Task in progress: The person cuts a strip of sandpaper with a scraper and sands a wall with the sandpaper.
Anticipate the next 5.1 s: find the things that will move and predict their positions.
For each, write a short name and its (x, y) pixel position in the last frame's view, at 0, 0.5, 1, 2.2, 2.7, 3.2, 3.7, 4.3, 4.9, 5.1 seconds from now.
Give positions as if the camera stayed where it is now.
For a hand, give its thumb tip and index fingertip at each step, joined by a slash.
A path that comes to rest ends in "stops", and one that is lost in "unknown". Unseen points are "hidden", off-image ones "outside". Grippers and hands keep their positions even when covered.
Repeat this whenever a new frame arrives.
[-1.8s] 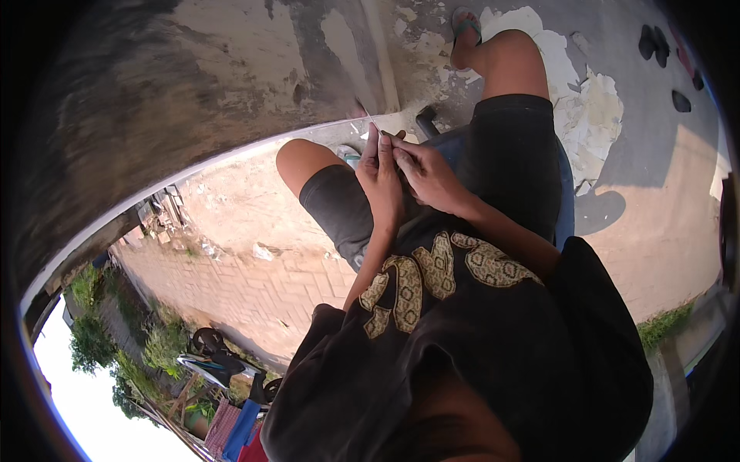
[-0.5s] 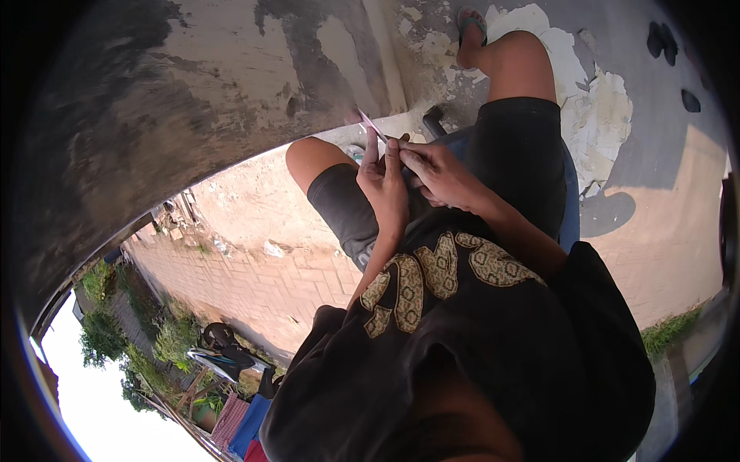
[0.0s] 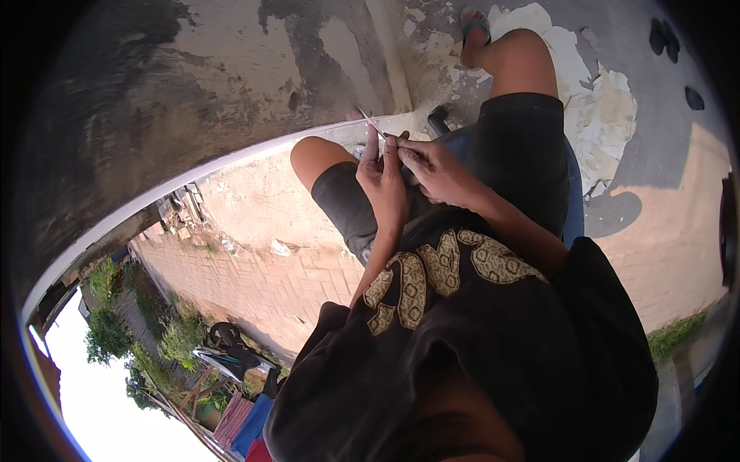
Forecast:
scraper with pink blade: (387, 137) (388, 135) (389, 126) (389, 131) (417, 113) (425, 107) (409, 118) (389, 148) stops
left hand: (391, 135)/(376, 125) (392, 133)/(374, 118) (396, 128)/(378, 113) (389, 130)/(383, 120) (355, 139)/(366, 134) (364, 118)/(365, 125) (360, 119)/(350, 129) (358, 134)/(366, 126) (365, 132)/(365, 128) (364, 134)/(368, 130)
right hand: (399, 153)/(387, 151) (404, 145)/(391, 143) (405, 143)/(394, 137) (401, 141)/(386, 135) (415, 108)/(407, 113) (423, 103)/(415, 109) (408, 122)/(402, 125) (400, 160)/(390, 148) (393, 160)/(382, 143) (392, 163)/(383, 145)

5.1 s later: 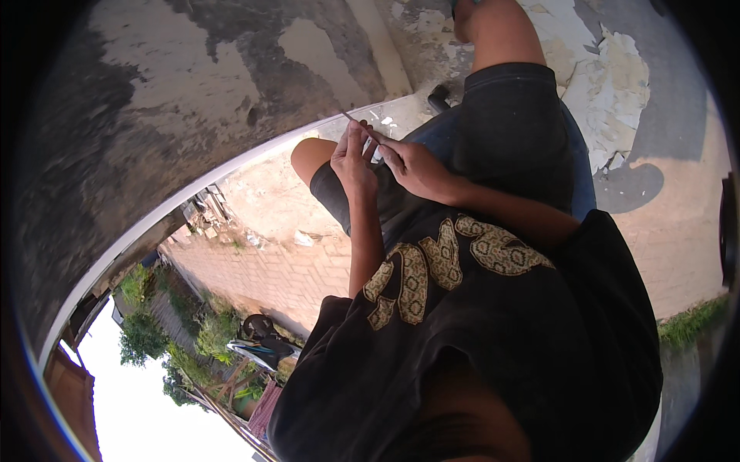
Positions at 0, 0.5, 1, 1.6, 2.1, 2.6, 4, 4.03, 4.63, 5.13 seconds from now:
left hand: (351, 126)/(358, 120) (345, 125)/(361, 121) (359, 126)/(358, 114) (360, 130)/(358, 116) (362, 125)/(359, 113) (360, 125)/(361, 111) (368, 131)/(364, 117) (368, 131)/(365, 118) (371, 129)/(363, 120) (377, 135)/(365, 122)

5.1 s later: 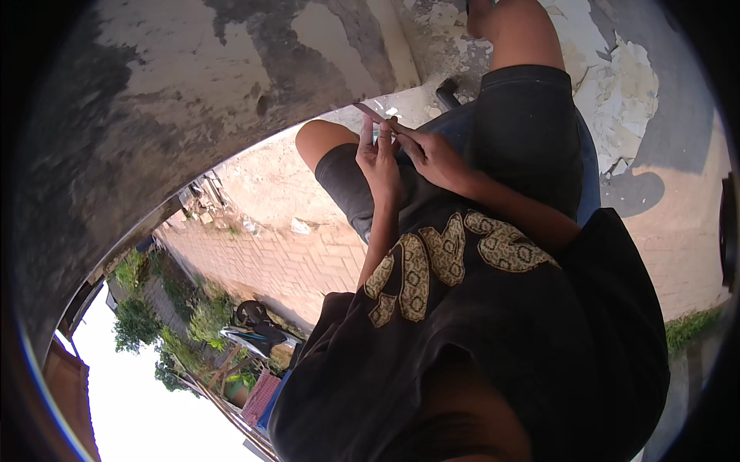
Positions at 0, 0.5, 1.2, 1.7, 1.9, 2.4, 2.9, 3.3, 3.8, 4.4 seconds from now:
scraper with pink blade: (391, 128) (384, 126) (416, 100) (410, 118) (414, 123) (434, 101) (371, 95) (371, 97) (367, 92) (373, 93)
left hand: (385, 122)/(372, 108) (379, 123)/(375, 109) (367, 99)/(362, 107) (367, 101)/(364, 103) (387, 107)/(389, 109) (408, 113)/(412, 108) (390, 119)/(365, 110) (373, 112)/(368, 109) (372, 107)/(368, 109) (371, 104)/(366, 106)
right hand: (401, 141)/(390, 122) (393, 141)/(383, 124) (413, 104)/(404, 93) (410, 127)/(401, 108) (426, 148)/(410, 119) (411, 92)/(409, 74) (362, 65)/(375, 84) (364, 74)/(375, 91) (360, 82)/(372, 96) (368, 76)/(382, 91)

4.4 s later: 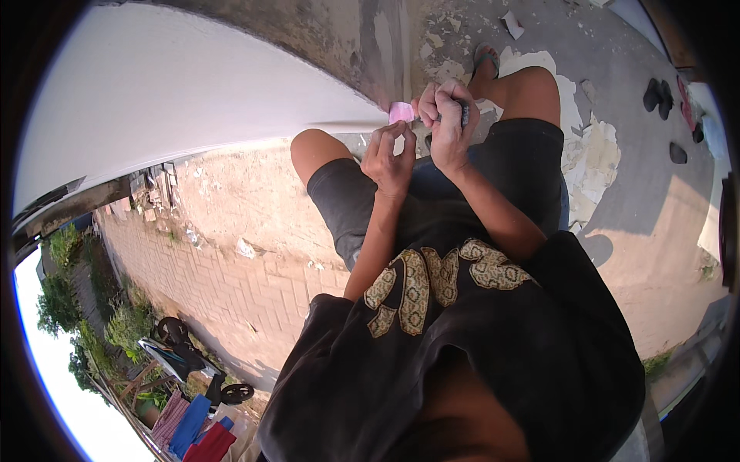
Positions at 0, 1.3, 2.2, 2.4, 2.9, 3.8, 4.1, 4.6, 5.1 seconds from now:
scraper with pink blade: (421, 111) (427, 115) (447, 116) (453, 141) (442, 118) (420, 118) (433, 114) (430, 160) (417, 164)
left hand: (403, 124)/(401, 123) (404, 129)/(403, 129) (386, 110)/(302, 114) (392, 109)/(310, 105) (387, 111)/(308, 103) (397, 116)/(308, 104) (396, 115)/(308, 105) (412, 146)/(411, 138) (428, 156)/(413, 142)
right hand: (436, 92)/(440, 108) (444, 111)/(444, 113) (448, 124)/(432, 107) (454, 142)/(440, 124) (449, 121)/(427, 109) (438, 125)/(412, 112) (437, 116)/(413, 102) (427, 173)/(418, 136) (384, 200)/(417, 194)

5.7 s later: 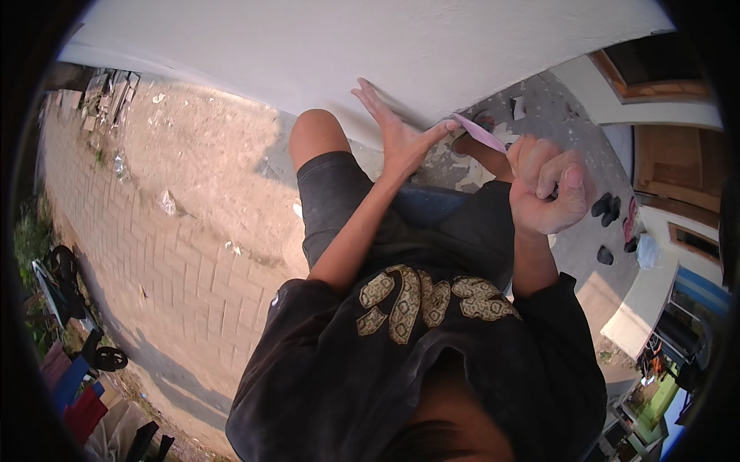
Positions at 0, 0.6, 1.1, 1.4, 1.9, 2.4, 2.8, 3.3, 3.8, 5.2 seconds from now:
scraper with pink blade: (506, 151) (502, 154) (499, 146) (482, 145) (461, 152) (454, 155) (451, 157) (437, 158) (438, 161) (423, 171)
left hand: (458, 129)/(359, 84) (463, 122)/(359, 86) (457, 134)/(361, 85) (419, 132)/(366, 86) (421, 131)/(370, 91) (445, 138)/(378, 104) (449, 141)/(379, 102) (428, 136)/(387, 113) (436, 153)/(431, 172) (422, 160)/(423, 180)
right hand: (578, 170)/(549, 190) (561, 193)/(534, 204) (556, 155)/(524, 175) (514, 140)/(501, 166) (469, 173)/(474, 183) (439, 191)/(450, 193) (431, 191)/(443, 196) (416, 187)/(430, 190) (411, 206)/(428, 205) (414, 215)/(420, 204)

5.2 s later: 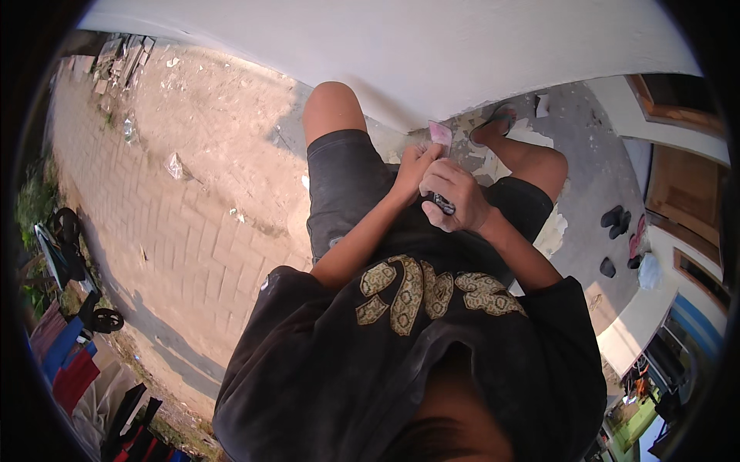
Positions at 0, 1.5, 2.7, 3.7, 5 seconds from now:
scraper with pink blade: (441, 158) (460, 146) (443, 147) (453, 161) (449, 157)
left hand: (441, 147)/(439, 167) (436, 129)/(435, 138) (444, 141)/(427, 123) (454, 154)/(417, 102) (454, 139)/(420, 92)
right hand: (427, 204)/(434, 193) (470, 165)/(464, 150) (451, 177)/(451, 152) (449, 197)/(455, 166) (441, 190)/(455, 155)

